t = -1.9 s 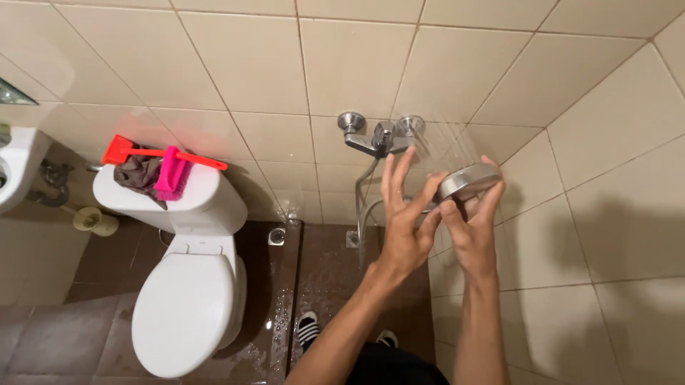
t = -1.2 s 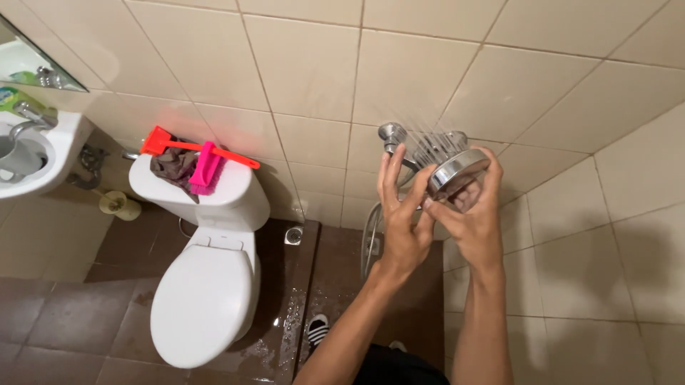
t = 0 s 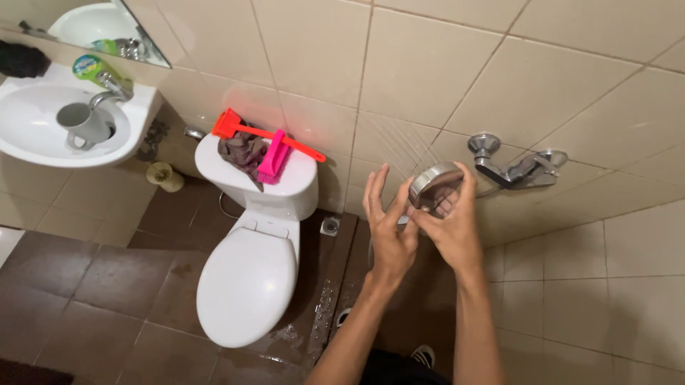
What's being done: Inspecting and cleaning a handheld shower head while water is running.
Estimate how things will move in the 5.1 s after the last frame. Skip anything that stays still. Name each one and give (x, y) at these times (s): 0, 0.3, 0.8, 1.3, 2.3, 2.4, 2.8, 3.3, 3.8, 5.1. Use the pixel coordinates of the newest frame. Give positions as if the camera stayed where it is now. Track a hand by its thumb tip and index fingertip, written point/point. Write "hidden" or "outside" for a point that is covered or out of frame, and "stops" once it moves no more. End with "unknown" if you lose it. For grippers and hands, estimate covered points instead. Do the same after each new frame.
chrome handheld shower head with hose: (437, 187) (430, 193) (474, 199) (593, 211) outside outside outside outside outside outside
left hand: (414, 213)/(412, 180) (414, 220)/(405, 185) (452, 225)/(451, 188) (561, 236)/(572, 195) outside outside outside outside outside (655, 259)/(655, 231)
right hand: (412, 209)/(454, 162) (407, 213)/(447, 173) (454, 220)/(495, 179) (570, 233)/(621, 194) outside outside outside outside outside (677, 260)/outside

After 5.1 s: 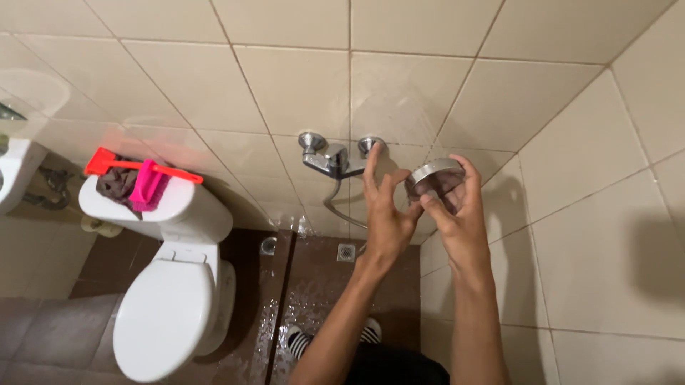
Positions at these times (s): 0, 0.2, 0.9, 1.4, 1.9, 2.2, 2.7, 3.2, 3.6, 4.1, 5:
chrome handheld shower head with hose: (436, 180) (424, 183) (349, 219) (300, 269) (260, 309) (263, 318) (289, 314) (300, 307) (310, 309) (326, 300) (366, 283)
left hand: (425, 199)/(408, 174) (416, 206)/(398, 180) (348, 242)/(322, 209) (302, 292)/(262, 258) (265, 331)/(228, 306) (272, 334)/(238, 320) (298, 330)/(266, 317) (307, 325)/(272, 306) (312, 334)/(282, 310) (319, 333)/(291, 304) (356, 315)/(332, 284)
right hand: (425, 195)/(452, 155) (417, 201)/(443, 164) (348, 230)/(359, 197) (301, 279)/(313, 245) (260, 317)/(269, 278) (263, 325)/(265, 289) (293, 320)/(288, 289) (307, 321)/(302, 307) (314, 325)/(310, 313) (325, 318)/(322, 300) (365, 294)/(362, 285)

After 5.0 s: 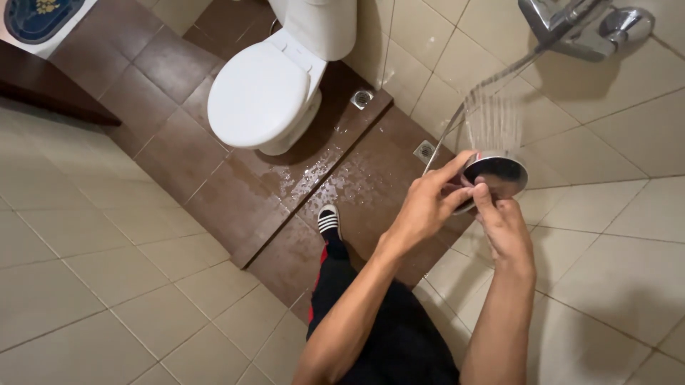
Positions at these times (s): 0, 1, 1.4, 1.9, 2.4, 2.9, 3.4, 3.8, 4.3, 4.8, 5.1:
chrome handheld shower head with hose: (496, 175) (484, 170) (490, 170) (538, 167) (541, 168) (550, 169) (547, 172) (545, 167) (511, 153) (441, 154) (391, 163)
left hand: (470, 193)/(472, 149) (460, 198)/(454, 165) (470, 192)/(458, 162) (514, 186)/(511, 145) (514, 189)/(513, 150) (520, 190)/(522, 151) (517, 191)/(519, 154) (511, 189)/(515, 151) (478, 179)/(474, 135) (421, 193)/(411, 163) (373, 201)/(351, 164)
right hand: (482, 186)/(469, 180) (489, 173)/(475, 175) (486, 183)/(496, 151) (519, 190)/(558, 144) (522, 190)/(570, 140) (529, 192)/(583, 141) (524, 194)/(580, 143) (521, 188)/(579, 133) (495, 178)/(540, 121) (437, 174)/(466, 121) (390, 178)/(410, 129)

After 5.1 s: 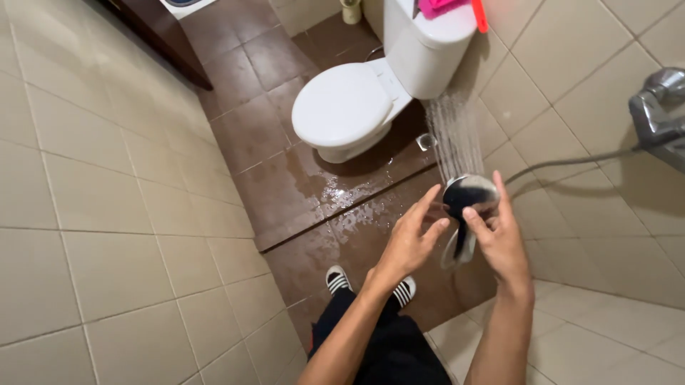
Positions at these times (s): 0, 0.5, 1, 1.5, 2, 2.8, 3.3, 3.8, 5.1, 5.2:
chrome handheld shower head with hose: (470, 197) (406, 199) (377, 220) (383, 225) (378, 220) (356, 213) (358, 207) (355, 207) (325, 212) (323, 214)
left hand: (447, 223)/(437, 184) (388, 219)/(382, 192) (367, 232)/(363, 216) (377, 230)/(373, 223) (368, 228)/(364, 225) (343, 220)/(343, 216) (345, 213)/(348, 207) (346, 207)/(348, 201) (328, 221)/(316, 212) (327, 222)/(313, 214)
right hand: (466, 209)/(497, 173) (406, 208)/(428, 175) (374, 225)/(395, 207) (384, 224)/(401, 211) (379, 218)/(397, 205) (357, 209)/(373, 202) (359, 203)/(372, 199) (359, 202)/(368, 198) (328, 205)/(334, 198) (326, 206)/(332, 201)

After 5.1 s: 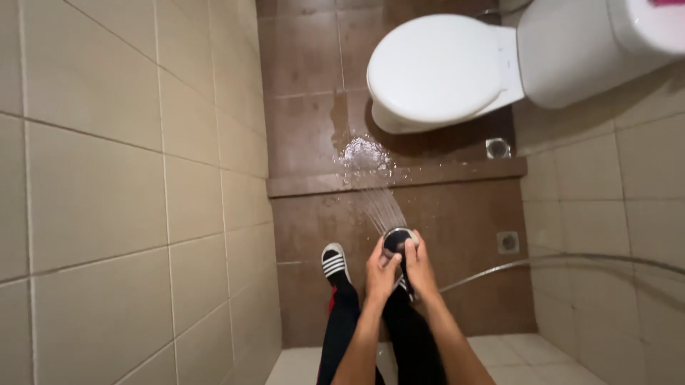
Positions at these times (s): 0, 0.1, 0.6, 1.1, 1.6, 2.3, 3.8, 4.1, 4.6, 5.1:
chrome handheld shower head with hose: (399, 243) (398, 247) (381, 233) (373, 211) (376, 212) (392, 226) (414, 250) (415, 254) (412, 254) (418, 258)
left hand: (399, 256)/(386, 235) (399, 261)/(382, 238) (377, 246)/(365, 231) (370, 217)/(359, 207) (373, 220)/(365, 206) (390, 237)/(382, 221) (410, 261)/(402, 245) (411, 262)/(405, 246) (407, 262)/(399, 246) (412, 264)/(407, 245)
right hand: (410, 241)/(415, 230) (410, 245)/(413, 235) (390, 234)/(396, 226) (380, 210)/(386, 205) (382, 213)/(392, 203) (393, 232)/(410, 218) (418, 258)/(429, 245) (418, 261)/(429, 249) (415, 260)/(426, 249) (416, 264)/(433, 255)

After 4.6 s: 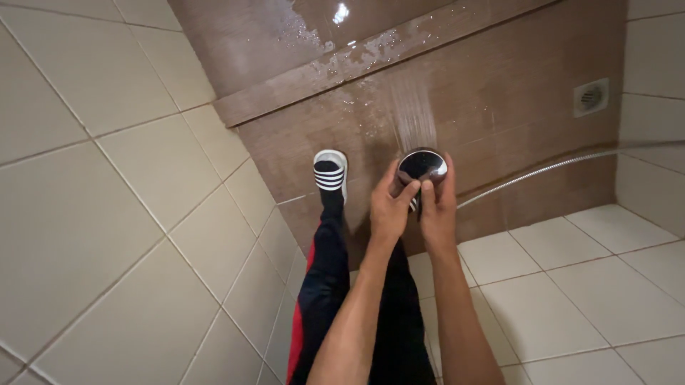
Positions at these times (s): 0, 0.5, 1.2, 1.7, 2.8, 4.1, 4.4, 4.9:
chrome handheld shower head with hose: (422, 168) (432, 173) (543, 290) outside outside outside outside outside
left hand: (417, 183)/(401, 158) (424, 185)/(411, 156) (522, 284)/(511, 264) outside unknown
right hand: (426, 180)/(444, 154) (429, 185)/(458, 161) (538, 305)/(575, 301) outside outside outside outside outside

